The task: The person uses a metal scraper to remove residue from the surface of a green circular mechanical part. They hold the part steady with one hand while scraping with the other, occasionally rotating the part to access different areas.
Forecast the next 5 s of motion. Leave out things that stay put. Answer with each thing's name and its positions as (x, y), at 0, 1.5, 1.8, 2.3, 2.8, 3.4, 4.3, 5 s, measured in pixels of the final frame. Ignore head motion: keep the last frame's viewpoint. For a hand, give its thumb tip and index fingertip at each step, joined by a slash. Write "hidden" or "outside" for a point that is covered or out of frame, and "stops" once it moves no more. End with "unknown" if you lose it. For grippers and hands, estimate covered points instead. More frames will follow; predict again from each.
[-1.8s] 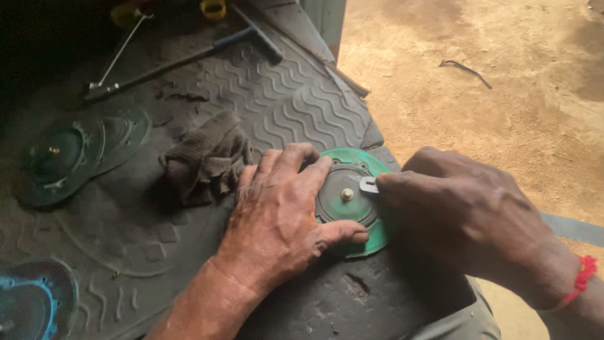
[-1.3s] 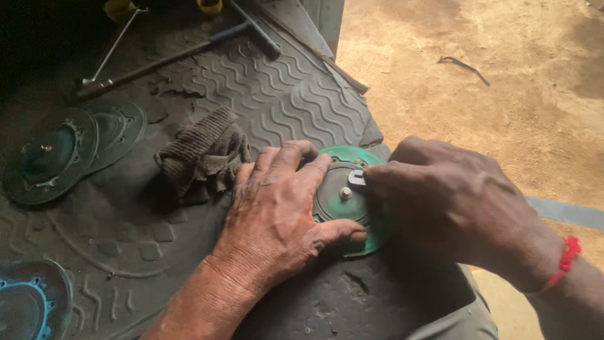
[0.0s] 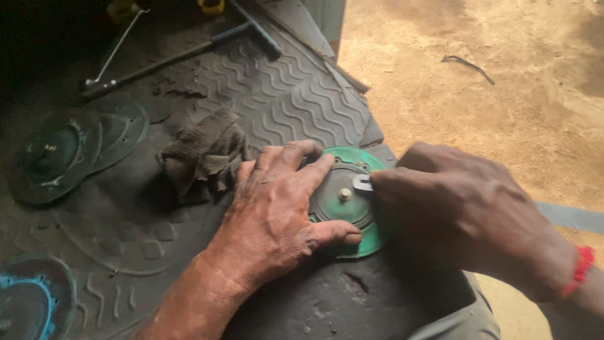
green circular metal disc: (345, 198) (344, 202) (343, 202) (342, 205) (342, 204) (343, 203) (340, 205) (347, 211)
long flat metal scraper blade: (547, 213) (543, 211) (537, 207) (547, 221) (539, 212) (565, 243) (565, 251) (495, 241)
left hand: (356, 243)/(328, 158) (351, 246)/(329, 159) (350, 246)/(332, 157) (351, 249)/(332, 159) (345, 248)/(328, 159) (348, 248)/(327, 161) (346, 251)/(324, 160) (396, 273)/(374, 266)
right hand: (392, 206)/(368, 181) (399, 214)/(376, 183) (395, 206)/(366, 181) (390, 215)/(367, 188) (397, 211)/(374, 192) (393, 217)/(376, 190) (408, 223)/(395, 200) (429, 319)/(441, 286)

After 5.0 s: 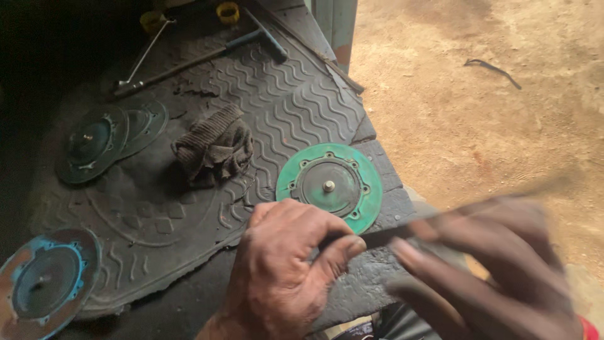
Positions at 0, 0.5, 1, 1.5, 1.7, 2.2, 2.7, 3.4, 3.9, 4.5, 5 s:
long flat metal scraper blade: (453, 215) (524, 295) (452, 267) (457, 241) (458, 229) (440, 254) (444, 239) (443, 265) (435, 278) (460, 241) (456, 232)
left hand: (363, 241)/(346, 235) (398, 294)/(387, 287) (334, 245)/(302, 155) (332, 244)/(301, 156) (332, 241)/(301, 155) (331, 239)/(302, 154) (331, 237)/(304, 155) (330, 242)/(302, 157) (331, 243)/(303, 158) (334, 244)/(303, 150) (338, 242)/(298, 146)
right hand: (396, 287)/(405, 255) (463, 274)/(453, 247) (370, 210)/(362, 196) (382, 196)/(374, 177) (389, 197)/(382, 183) (368, 203)/(351, 183) (371, 194)/(355, 174) (379, 228)/(350, 194) (380, 230)/(347, 199) (390, 208)/(380, 184) (377, 200)/(366, 179)

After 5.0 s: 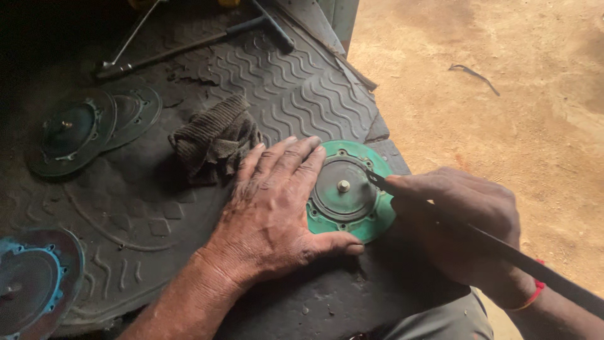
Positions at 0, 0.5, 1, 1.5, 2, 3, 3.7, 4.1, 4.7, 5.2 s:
long flat metal scraper blade: (491, 246) (474, 222) (478, 179) (471, 154) (491, 237) (509, 112) (488, 67) (516, 123) (511, 73) (504, 76)
right hand: (400, 208)/(393, 186) (386, 184)/(375, 164) (386, 170)/(373, 153) (356, 167)/(345, 157) (403, 214)/(395, 194) (385, 176)/(379, 173) (381, 160)/(373, 154) (386, 179)/(382, 174) (387, 156)/(380, 153) (385, 162)/(378, 153)

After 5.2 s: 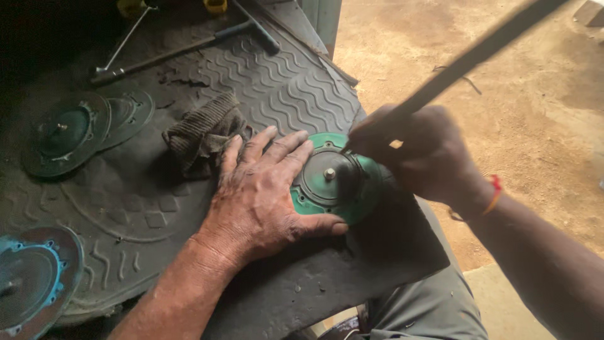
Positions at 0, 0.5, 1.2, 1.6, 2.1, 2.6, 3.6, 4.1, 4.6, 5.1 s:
green circular metal disc: (330, 178) (329, 177) (330, 179) (335, 181) (338, 185) (343, 192) (343, 192) (338, 201) (345, 210) (338, 212)
long flat metal scraper blade: (462, 66) (459, 64) (501, 175) (504, 214) (508, 203) (527, 177) (201, 90) stops
dark ribbed rag: (205, 133) (205, 133) (205, 133) (205, 133) (205, 133) (230, 136) (332, 118) (294, 165) (287, 167) (282, 179)
left hand: (340, 232)/(301, 142) (341, 231)/(300, 141) (339, 238)/(299, 147) (325, 199)/(306, 155) (355, 210)/(345, 162) (264, 151)/(238, 101) (293, 145)/(272, 83) (317, 203)/(281, 127) (311, 215)/(276, 117) (311, 215)/(268, 108)
right hand: (364, 152)/(357, 144) (357, 154)/(351, 153) (411, 207)/(400, 191) (456, 209)/(456, 195) (459, 209)/(458, 191) (463, 210)/(446, 192) (360, 56)/(319, 34) (311, 173)/(295, 156) (314, 196)/(288, 191) (314, 182)/(281, 181)

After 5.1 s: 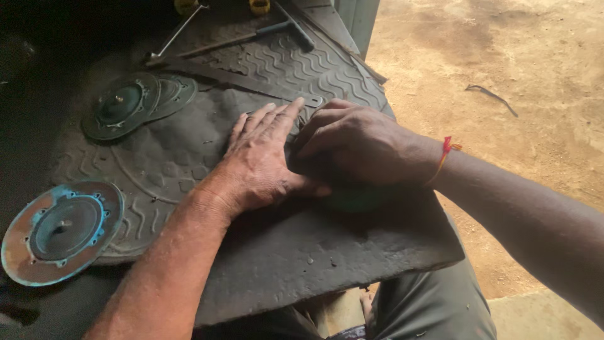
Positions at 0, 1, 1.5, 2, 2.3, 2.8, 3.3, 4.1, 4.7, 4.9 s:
green circular metal disc: (351, 192) (346, 168) (343, 171) (337, 166) (336, 164) (336, 162) (330, 165) (330, 155) (332, 171) (326, 163)
dark ribbed rag: (302, 156) (351, 123) (343, 121) (322, 128) (345, 140) (380, 187) (339, 148) (438, 154) (320, 122) (332, 143)
left hand: (325, 193)/(296, 93) (339, 169)/(338, 130) (340, 162)/(346, 150) (341, 202)/(304, 133) (336, 199)/(313, 126) (341, 198)/(308, 125) (328, 162)/(326, 147) (332, 142)/(307, 144) (324, 150)/(308, 149) (325, 150)/(309, 151)
right hand: (330, 161)/(300, 157) (342, 99)/(339, 88) (333, 103)/(333, 86) (330, 116)/(310, 104) (363, 150)/(333, 130) (398, 207)/(370, 179) (337, 139)/(325, 127) (440, 148)/(431, 117) (324, 145)/(305, 123) (336, 144)/(319, 126)

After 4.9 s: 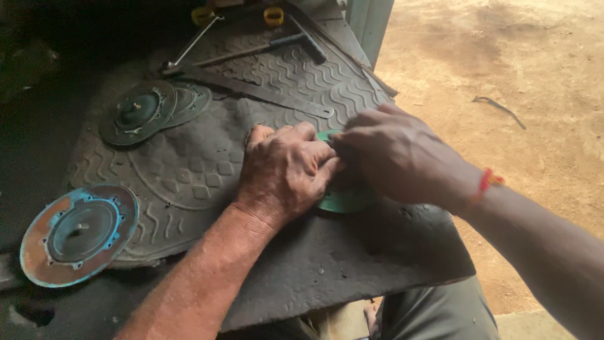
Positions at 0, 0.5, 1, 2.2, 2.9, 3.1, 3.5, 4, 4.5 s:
green circular metal disc: (342, 176) (343, 169) (321, 102) (304, 124) (352, 181) (345, 161) (201, 71) (296, 126) (344, 176)
dark ribbed rag: (347, 156) (385, 194) (376, 207) (405, 153) (355, 109) (379, 86) (276, 161) (530, 113) (364, 40)
left hand: (340, 163)/(325, 163) (345, 162)/(331, 162) (307, 91)/(303, 100) (291, 107)/(285, 112) (354, 176)/(350, 165) (340, 126)/(327, 148) (188, 60)/(193, 79) (286, 109)/(284, 112) (343, 166)/(327, 161)
right hand: (351, 158)/(335, 140) (398, 221)/(372, 202) (373, 208)/(348, 191) (436, 150)/(400, 152) (385, 96)/(370, 76) (432, 78)/(402, 56) (291, 162)/(262, 150) (514, 95)/(478, 89) (373, 29)/(361, 3)

